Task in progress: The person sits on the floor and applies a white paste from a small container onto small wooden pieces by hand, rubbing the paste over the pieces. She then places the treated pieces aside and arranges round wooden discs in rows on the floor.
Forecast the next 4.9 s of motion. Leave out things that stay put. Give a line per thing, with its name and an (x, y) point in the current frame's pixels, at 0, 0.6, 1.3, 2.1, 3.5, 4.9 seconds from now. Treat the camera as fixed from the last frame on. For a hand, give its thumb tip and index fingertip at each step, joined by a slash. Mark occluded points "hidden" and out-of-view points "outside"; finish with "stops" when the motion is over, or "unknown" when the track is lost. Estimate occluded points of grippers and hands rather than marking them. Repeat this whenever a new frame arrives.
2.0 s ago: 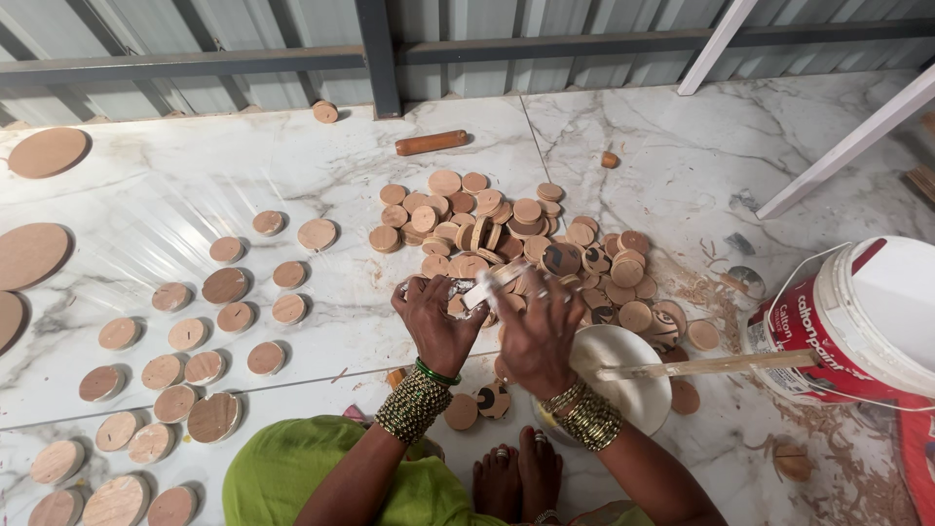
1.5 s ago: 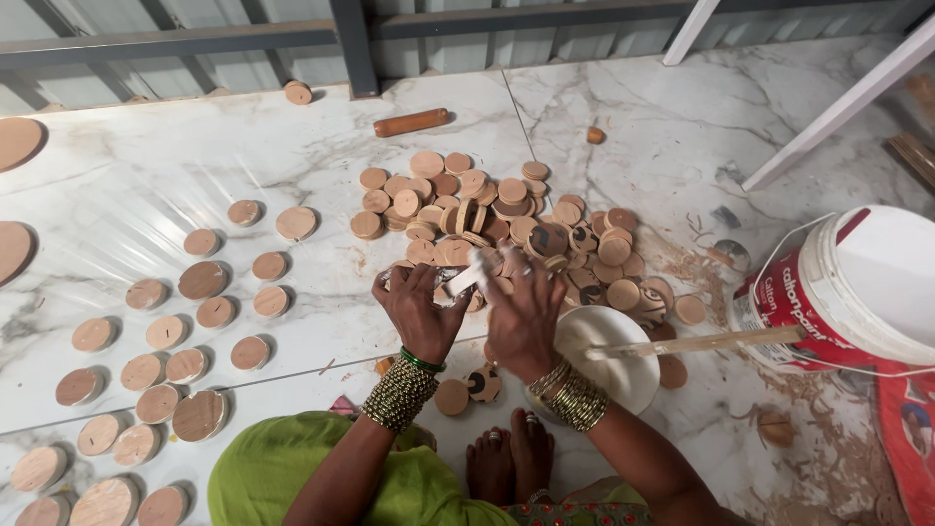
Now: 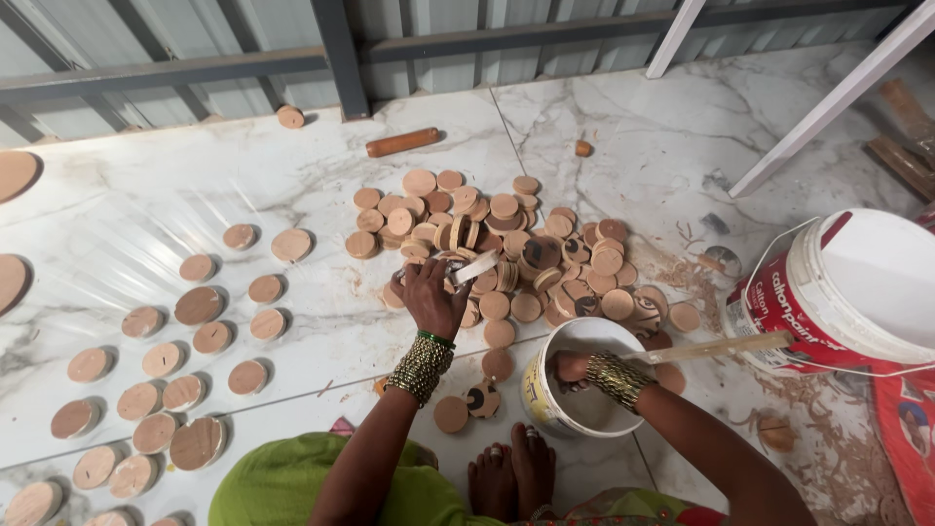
right hand: (542, 386)/(554, 398) (518, 283)/(513, 260) (508, 279)/(497, 243) (493, 297)/(475, 272) (502, 298)/(481, 271) (498, 276)/(494, 255)

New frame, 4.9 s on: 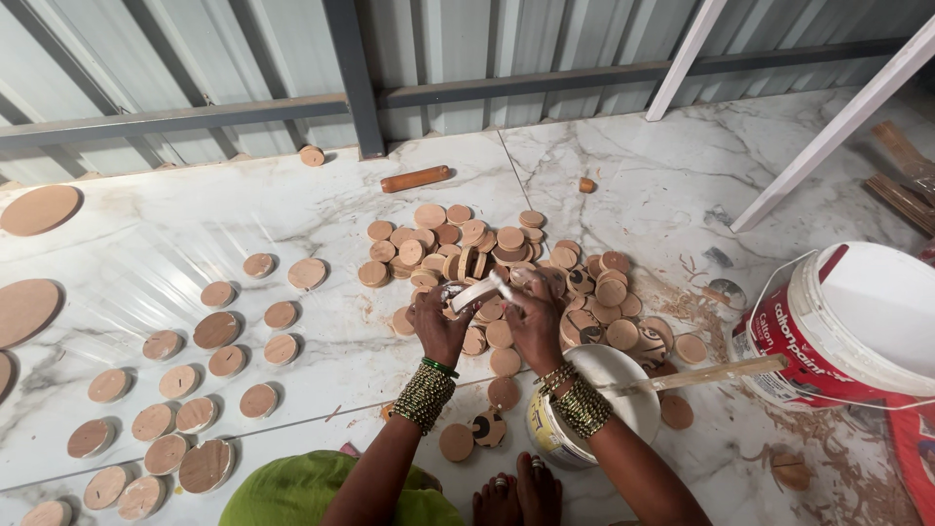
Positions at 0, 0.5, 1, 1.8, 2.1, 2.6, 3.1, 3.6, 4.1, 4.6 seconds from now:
wooden disc with black print: (473, 294) (471, 297) (467, 291) (342, 304) (245, 367) (195, 433) (153, 511) outside (145, 459) (268, 362)
left hand: (477, 304)/(460, 286) (477, 306)/(456, 289) (468, 302)/(443, 286) (340, 292)/(340, 292) (251, 361)/(252, 348) (212, 423)/(198, 409) (183, 482)/(156, 481) (105, 522)/outside (147, 435)/(124, 438) (270, 349)/(249, 346)
right hand: (504, 305)/(500, 284) (517, 312)/(498, 281) (516, 315)/(500, 280) (630, 328)/(611, 295) (618, 318)/(599, 287) (610, 317)/(594, 286) unknown

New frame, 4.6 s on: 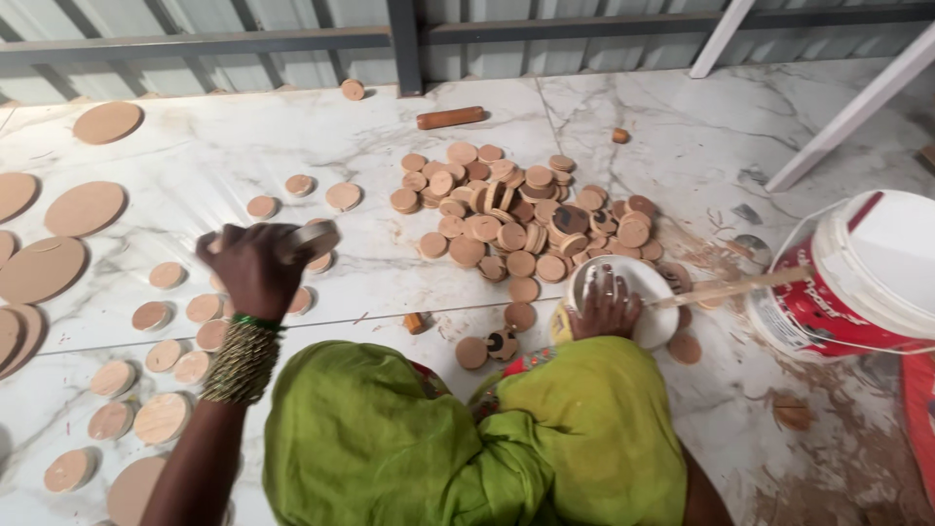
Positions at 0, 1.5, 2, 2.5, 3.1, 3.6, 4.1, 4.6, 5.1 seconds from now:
wooden disc with black print: (311, 240) (317, 208) (241, 144) stops
left hand: (310, 244)/(292, 238) (303, 198)/(301, 196) (273, 185)/(271, 179) (240, 195)/(223, 178) (226, 146)/(194, 156) (346, 177)/(340, 170) (286, 268)/(281, 262) (319, 262)/(309, 258) (254, 323)/(220, 324)

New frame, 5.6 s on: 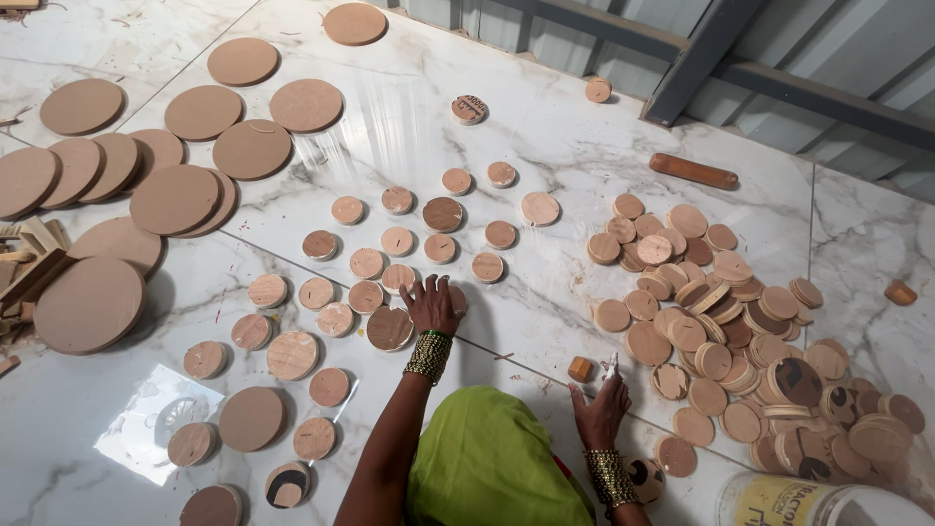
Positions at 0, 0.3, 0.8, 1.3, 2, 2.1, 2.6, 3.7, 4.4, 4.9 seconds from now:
medium pale wooden disc: (539, 207) (539, 207) (539, 207) (539, 207) (539, 207) (539, 207) (539, 207) (539, 207) (520, 162) (512, 163)
small wooden disc: (457, 180) (457, 180) (457, 180) (457, 180) (457, 180) (457, 180) (456, 176) (396, 156) stops
medium dark brown disc: (443, 213) (443, 213) (442, 216) (433, 204) (418, 188) (417, 182) (408, 121) stops
left hand: (466, 311)/(445, 270) (464, 285)/(441, 249) (460, 201)/(460, 205) (446, 198)/(446, 190) (421, 204)/(418, 210) (421, 195)/(419, 199) (467, 192)/(472, 178) (513, 177)/(511, 162) (520, 166)/(524, 134) (509, 228)/(523, 209)
right hand: (566, 375)/(613, 352) (574, 374)/(615, 356) (597, 372)/(626, 363) (601, 380)/(632, 368) (602, 387)/(639, 373) (602, 387)/(639, 373) (599, 385)/(630, 371) (612, 385)/(635, 372) (603, 384)/(634, 373) (602, 382)/(633, 371)

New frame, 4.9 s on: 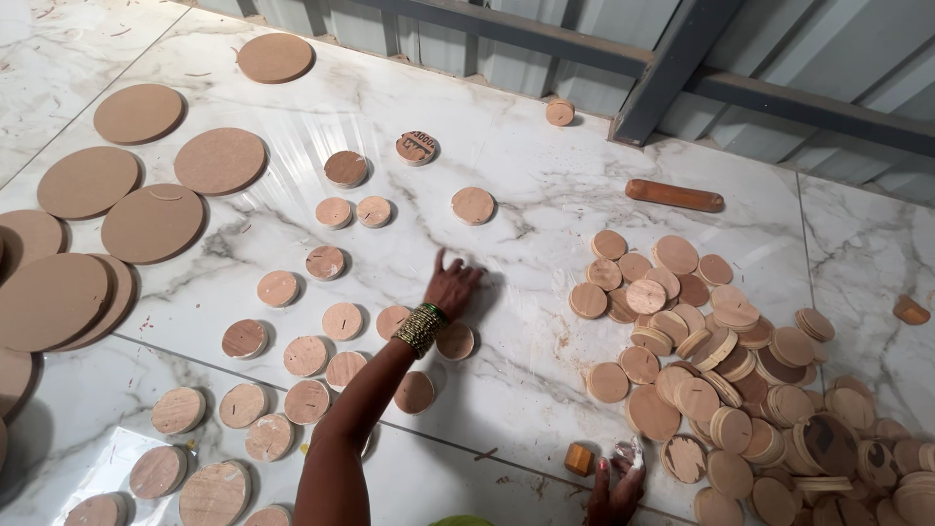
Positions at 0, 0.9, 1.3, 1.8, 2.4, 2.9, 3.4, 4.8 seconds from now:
small wooden disc: (462, 294) (364, 239) stops
small wooden disc: (456, 340) (456, 340) (456, 340) (456, 340) (458, 342) (452, 258) (453, 244) (453, 244)
small wooden disc with slit: (394, 321) (395, 324) (396, 320) (411, 273) (413, 247) stops
small pale disc with slit: (343, 320) (343, 320) (343, 320) (343, 320) (343, 320) (343, 320) (347, 318) (383, 265)
left hand: (477, 278)/(490, 255) (406, 321)/(408, 274) (407, 332)/(407, 269) (412, 264)/(416, 224) (465, 362)/(465, 293) (452, 245)/(457, 200) (371, 298)/(365, 256) (420, 373)/(420, 311)
right hand: (603, 449)/(635, 431) (599, 447)/(630, 429) (598, 448)/(630, 430) (596, 450)/(630, 429) (596, 449)/(630, 429) (596, 447)/(629, 426) (595, 444)/(630, 423) (541, 473)/(589, 426)

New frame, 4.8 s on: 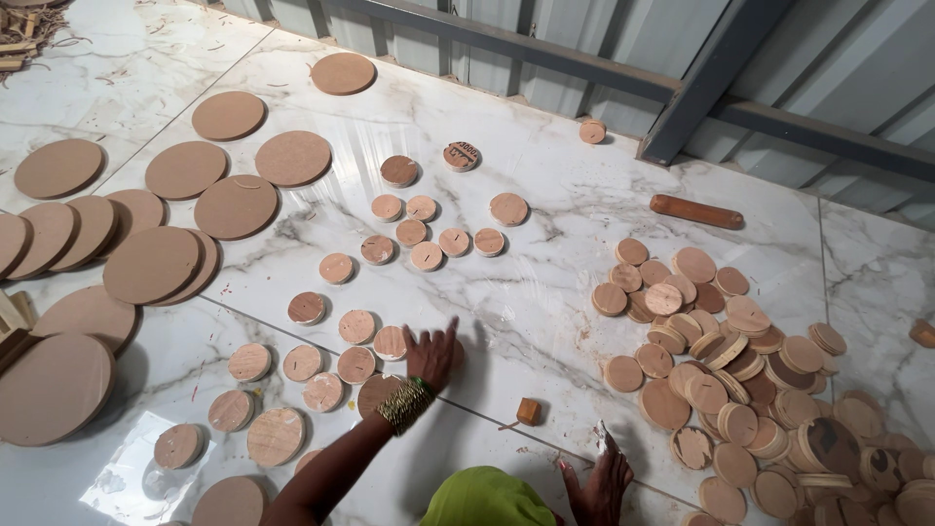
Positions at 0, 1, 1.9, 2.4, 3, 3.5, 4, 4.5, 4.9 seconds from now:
small reddish wooden disc: (446, 359) (405, 280) stops
small paste-streaked wooden disc: (390, 342) (392, 341) (453, 273) stops
small wooden disc: (356, 326) (361, 325) (362, 322) (372, 286) stops
small pale wooden disc: (336, 267) (336, 267) (336, 267) (338, 268) (339, 269) (347, 244) stops
larger dark disc with white edge: (380, 397) (380, 397) (380, 397) (380, 397) (382, 406) (471, 314) (484, 301) stops
small brown wooden disc: (356, 364) (356, 364) (356, 364) (356, 364) (356, 364) (356, 364) (356, 364) (364, 357) (411, 328)
left hand: (450, 357)/(455, 300) (364, 335)/(363, 268) (379, 321)/(353, 258) (364, 281)/(314, 219) (349, 282)/(326, 217) (360, 248)/(320, 186) (374, 337)/(352, 276) (381, 359)/(367, 301) (432, 337)/(388, 283)
right hand: (557, 456)/(604, 416) (386, 350)/(391, 288) (437, 287)/(472, 226) (401, 355)/(427, 284) (367, 449)/(359, 354) (444, 338)/(473, 264) (488, 358)/(538, 301) (475, 344)/(525, 291) (458, 322)/(502, 260)

